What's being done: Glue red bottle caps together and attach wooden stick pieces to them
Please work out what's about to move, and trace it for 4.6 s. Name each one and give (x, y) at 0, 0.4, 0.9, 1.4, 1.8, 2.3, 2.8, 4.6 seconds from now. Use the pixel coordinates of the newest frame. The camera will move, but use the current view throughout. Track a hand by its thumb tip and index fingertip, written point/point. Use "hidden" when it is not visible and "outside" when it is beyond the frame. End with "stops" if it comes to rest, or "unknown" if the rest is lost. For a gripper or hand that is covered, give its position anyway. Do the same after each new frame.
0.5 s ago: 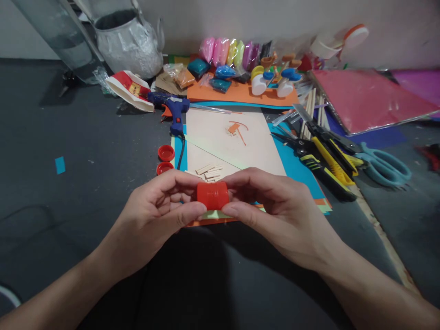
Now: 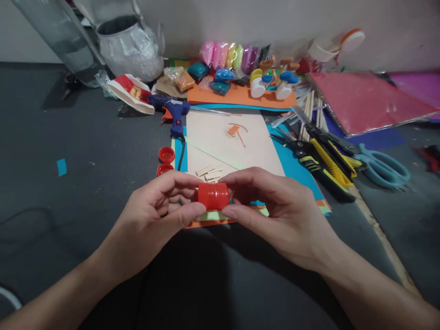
joined pair of red bottle caps: (213, 196) (212, 197) (212, 191) (203, 197) stops
red bottle cap: (164, 171) (164, 171) (164, 171) (164, 171) (164, 171) (159, 173) (127, 161) (103, 140)
blue hot glue gun: (175, 111) (175, 111) (175, 111) (175, 111) (175, 111) (175, 111) (175, 111) (169, 78)
left hand: (205, 203)/(205, 186) (203, 198)/(205, 187) (172, 165)/(176, 163) (148, 151)/(151, 142) (169, 170)/(163, 156) (170, 171)/(164, 163) (159, 161)/(156, 149) (147, 144)/(141, 136)
right hand: (218, 206)/(217, 186) (218, 209)/(218, 189) (217, 200)/(217, 191) (222, 188)/(216, 180) (247, 169)/(240, 169) (208, 201)/(205, 189) (219, 176)/(213, 173) (185, 109)/(189, 111)

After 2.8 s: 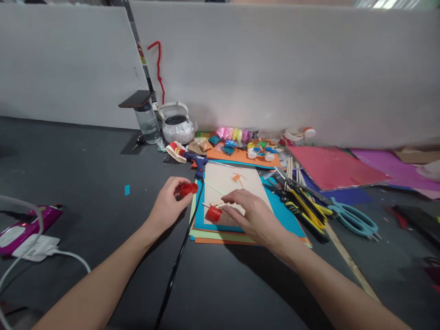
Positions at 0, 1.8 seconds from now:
red bottle cap: (185, 190) (178, 180)
blue hot glue gun: (199, 162) (205, 156)
left hand: (192, 192)/(190, 185) (188, 182)/(182, 177)
right hand: (225, 205)/(221, 204) (207, 166)/(209, 167)

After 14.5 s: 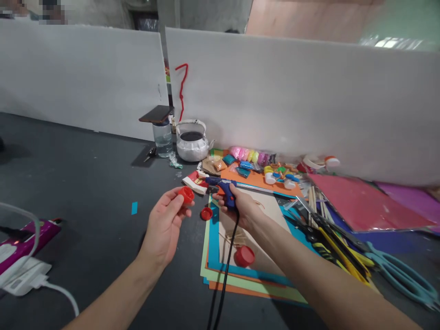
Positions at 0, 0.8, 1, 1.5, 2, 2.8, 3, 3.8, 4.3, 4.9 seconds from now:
red bottle cap: (186, 195) (209, 216) (227, 237) (200, 208) (209, 216) (238, 258) (239, 261) stops
red bottle cap: (206, 214) (206, 214) (206, 214) (206, 214) (218, 220) (258, 264) stops
blue hot glue gun: (225, 189) (216, 191) stops
left hand: (184, 192)/(184, 190) (210, 215)/(208, 208) (226, 236)/(224, 225) (200, 207)/(200, 202) (206, 214)/(207, 208) (237, 263)/(237, 243) (236, 265)/(237, 245) (238, 268)/(239, 247) stops
right hand: (229, 184)/(219, 191) (244, 250)/(242, 239) (245, 266)/(241, 252) (236, 228)/(232, 219) (214, 228)/(214, 221) (253, 280)/(254, 257) (251, 285)/(252, 257) (250, 284)/(249, 259) stops

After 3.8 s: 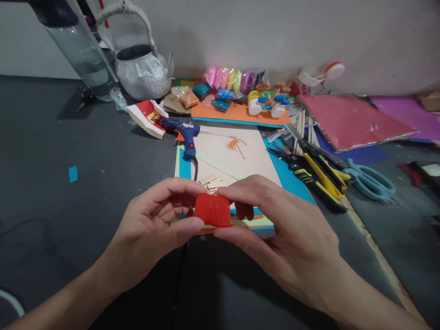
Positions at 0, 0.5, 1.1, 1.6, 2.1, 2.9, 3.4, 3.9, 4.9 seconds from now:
red bottle cap: (221, 211) (222, 210) (222, 210) (216, 202) (221, 204) (220, 203) (217, 202) (217, 202) (214, 204)
left hand: (201, 217)/(203, 191) (201, 217)/(204, 190) (203, 217)/(204, 190) (200, 205)/(202, 186) (204, 216)/(203, 188) (204, 211)/(203, 186) (204, 205)/(203, 193) (205, 205)/(205, 191) (199, 194)/(200, 197)
right hand: (215, 234)/(215, 203) (217, 231)/(216, 201) (216, 232)/(214, 202) (218, 229)/(215, 191) (218, 217)/(216, 197) (217, 212)/(216, 199) (216, 211)/(214, 194) (216, 208)/(216, 195) (208, 217)/(211, 196)

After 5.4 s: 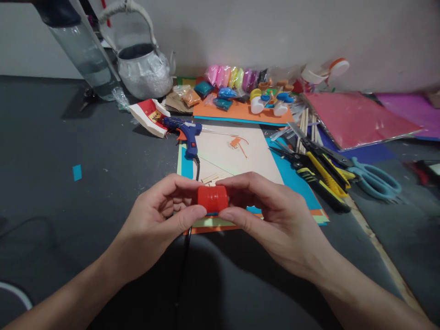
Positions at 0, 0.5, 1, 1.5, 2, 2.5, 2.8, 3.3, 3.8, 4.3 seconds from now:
joined pair of red bottle caps: (229, 196) (229, 196) (229, 196) (229, 196) (229, 196) (231, 204) (229, 202) (252, 188) (258, 192) (246, 198)
red bottle cap: (206, 199) (203, 197) (203, 197) (202, 193) (195, 183) (203, 191) (202, 191) (205, 194) (212, 203) (218, 210)
red bottle cap: (220, 199) (216, 197) (217, 197) (214, 193) (207, 182) (215, 190) (214, 190) (217, 193) (222, 202) (229, 215)
left hand: (211, 204)/(205, 190) (202, 194)/(201, 188) (203, 196)/(205, 189) (200, 192)/(201, 185) (194, 192)/(192, 175) (201, 199)/(201, 182) (201, 200)/(200, 181) (202, 203)/(201, 187) (206, 210)/(210, 194) (209, 211)/(224, 201)
right hand: (216, 209)/(215, 193) (217, 209)/(215, 192) (217, 207)/(215, 193) (224, 194)/(223, 175) (228, 196)/(228, 181) (235, 200)/(233, 188) (218, 218)/(223, 192) (248, 196)/(244, 175) (252, 199)/(245, 180) (241, 200)/(238, 186)

